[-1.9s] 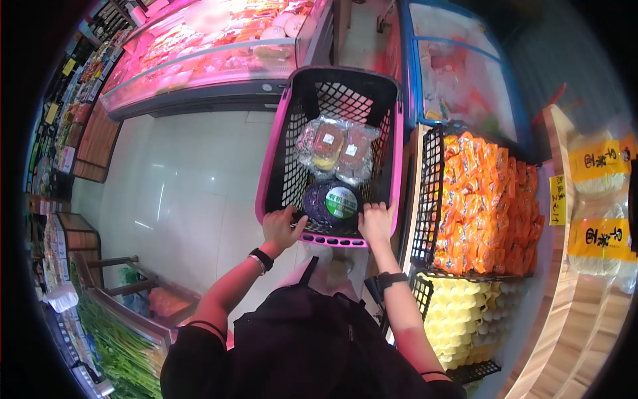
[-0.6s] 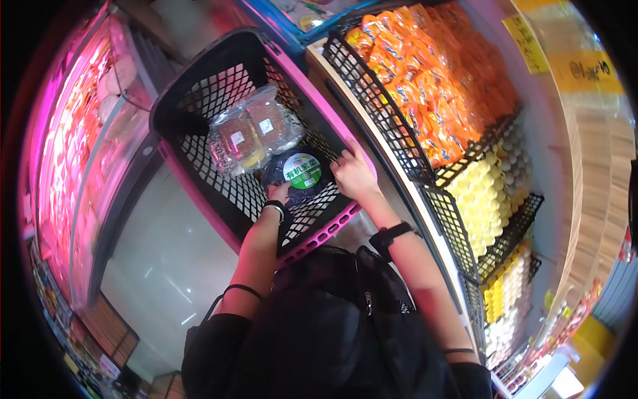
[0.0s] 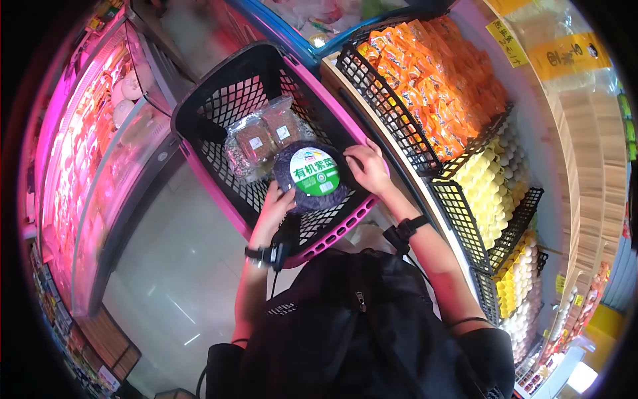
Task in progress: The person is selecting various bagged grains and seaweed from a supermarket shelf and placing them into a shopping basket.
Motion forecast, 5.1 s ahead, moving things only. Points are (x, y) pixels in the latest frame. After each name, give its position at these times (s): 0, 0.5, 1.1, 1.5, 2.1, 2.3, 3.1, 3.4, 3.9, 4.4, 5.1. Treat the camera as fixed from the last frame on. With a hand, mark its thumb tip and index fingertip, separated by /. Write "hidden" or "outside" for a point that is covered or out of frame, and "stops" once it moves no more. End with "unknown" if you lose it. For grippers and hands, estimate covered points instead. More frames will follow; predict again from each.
round seaweed pack with green label: (310, 176) (372, 175) (495, 270) (520, 302) (555, 296) (559, 281) (559, 295) (561, 296) (573, 298) (599, 304) (622, 264)
left hand: (293, 189)/(287, 178) (339, 200)/(333, 176) (475, 265)/(476, 246) (510, 292)/(516, 276) (536, 296)/(552, 271) (535, 282)/(551, 251) (535, 319)/(545, 295) (535, 321)/(540, 306) (562, 305)/(578, 278) (595, 308)/(610, 292) unknown
right hand: (351, 161)/(349, 156) (422, 177)/(423, 161) (505, 284)/(509, 273) (512, 321)/(519, 314) (539, 321)/(549, 315) (545, 311)/(556, 302) (556, 323)/(569, 293) (557, 313)/(573, 290) (550, 325)/(566, 313) (579, 323)/(589, 319) (609, 282)/(614, 282)

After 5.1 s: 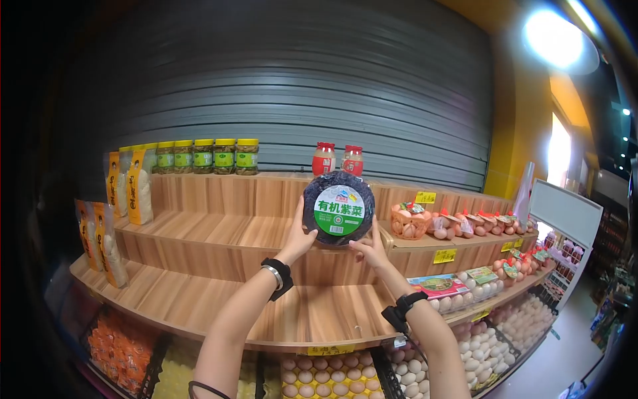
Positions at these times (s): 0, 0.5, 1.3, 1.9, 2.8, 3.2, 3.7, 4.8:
left hand: (317, 231)/(300, 196) (321, 227)/(311, 205) (316, 225)/(310, 211) (317, 224)/(306, 213) (331, 231)/(329, 224) (332, 231)/(330, 223) (333, 230)/(329, 223) (306, 304)/(319, 285)
right hand: (352, 242)/(376, 217) (346, 228)/(370, 209) (337, 232)/(357, 217) (336, 232)/(344, 232) (334, 230)/(337, 227) (334, 229)/(336, 226) (333, 229)/(337, 226) (338, 230)/(340, 227)

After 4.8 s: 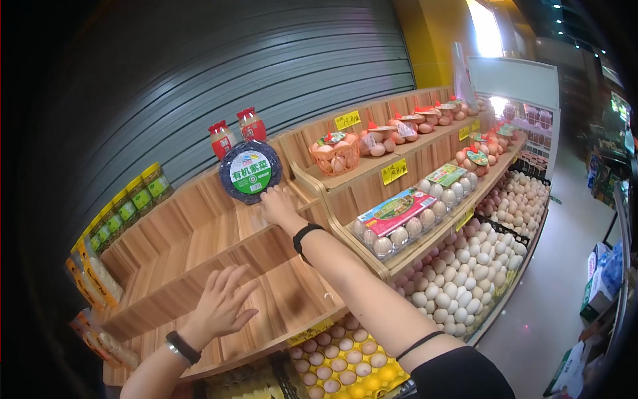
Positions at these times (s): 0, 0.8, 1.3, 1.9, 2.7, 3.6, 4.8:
left hand: (252, 308)/(252, 285) outside outside unknown
right hand: (264, 206)/(265, 201) (420, 360)/(414, 354) outside unknown

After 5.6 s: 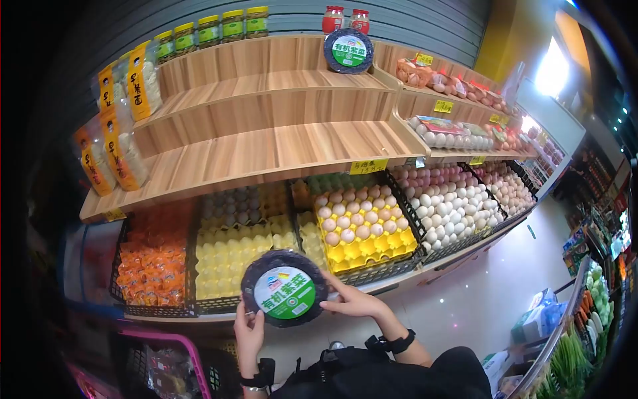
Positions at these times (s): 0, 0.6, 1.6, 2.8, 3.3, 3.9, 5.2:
round seaweed pack with green label: (284, 288) (358, 182) (392, 86) (352, 57) stops
left hand: (261, 315)/(250, 299) (322, 207)/(305, 189) (372, 103)/(362, 81) (353, 76)/(350, 75) (353, 75)/(347, 75) (352, 79)/(342, 67) outside
right hand: (322, 307)/(322, 271) (389, 233)/(401, 207) (412, 135)/(407, 118) (356, 104)/(366, 75) (361, 106)/(364, 78) (357, 105)/(363, 75) (248, 384)/(236, 382)

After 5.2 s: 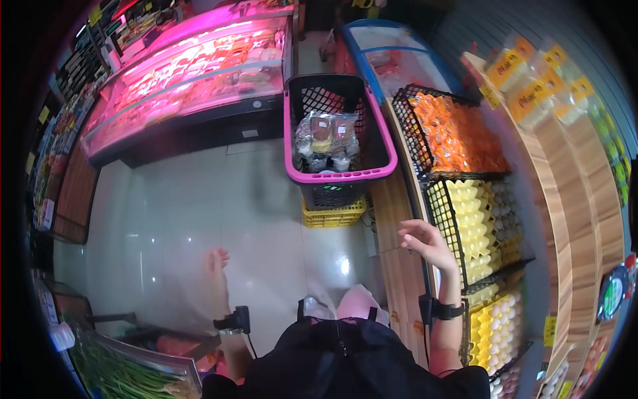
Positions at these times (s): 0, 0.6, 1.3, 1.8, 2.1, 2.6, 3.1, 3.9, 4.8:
round seaweed pack with green label: (325, 176) (325, 176) (330, 177) (332, 174) (335, 164) (335, 124) (378, 118) (511, 346) (563, 325)
left hand: (218, 250)/(223, 250) (311, 135)/(312, 134) (315, 180)/(308, 188) (317, 179)/(316, 183) (317, 166)/(318, 171) (322, 127)/(325, 134) (349, 126)/(352, 120) (497, 324)/(503, 308) (547, 309)/(559, 287)
right hand: (407, 240)/(403, 226) (372, 127)/(367, 127) (348, 174)/(350, 183) (341, 175)/(352, 186) (345, 163)/(348, 172) (352, 127)/(353, 129) (394, 159)/(416, 157) (475, 369)/(492, 372) (527, 356)/(540, 358)

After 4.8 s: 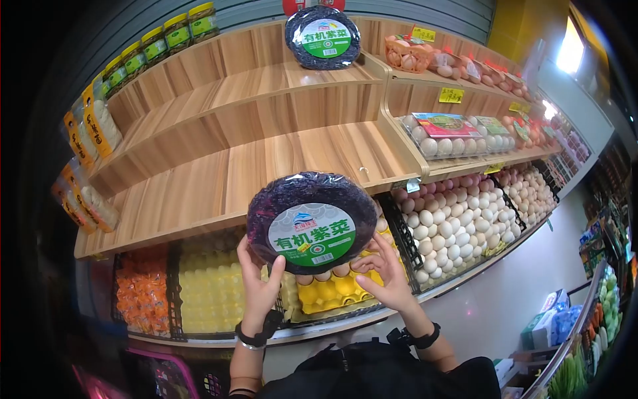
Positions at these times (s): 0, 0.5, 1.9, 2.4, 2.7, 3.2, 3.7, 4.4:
round seaweed pack with green label: (311, 223) (345, 97) (326, 43) stops
left hand: (282, 256)/(254, 229) (310, 140)/(281, 102) (323, 67)/(288, 52) (330, 69)/(291, 51) (329, 68)/(287, 51) (306, 74)/(276, 61) (261, 175)/(250, 159) unknown
right hand: (358, 278)/(375, 232) (401, 170)/(411, 120) (343, 62)/(367, 58) (360, 60)/(385, 57) (419, 85)/(430, 67) (408, 138)/(408, 112) (301, 161)/(293, 151) (219, 355)/(215, 348)

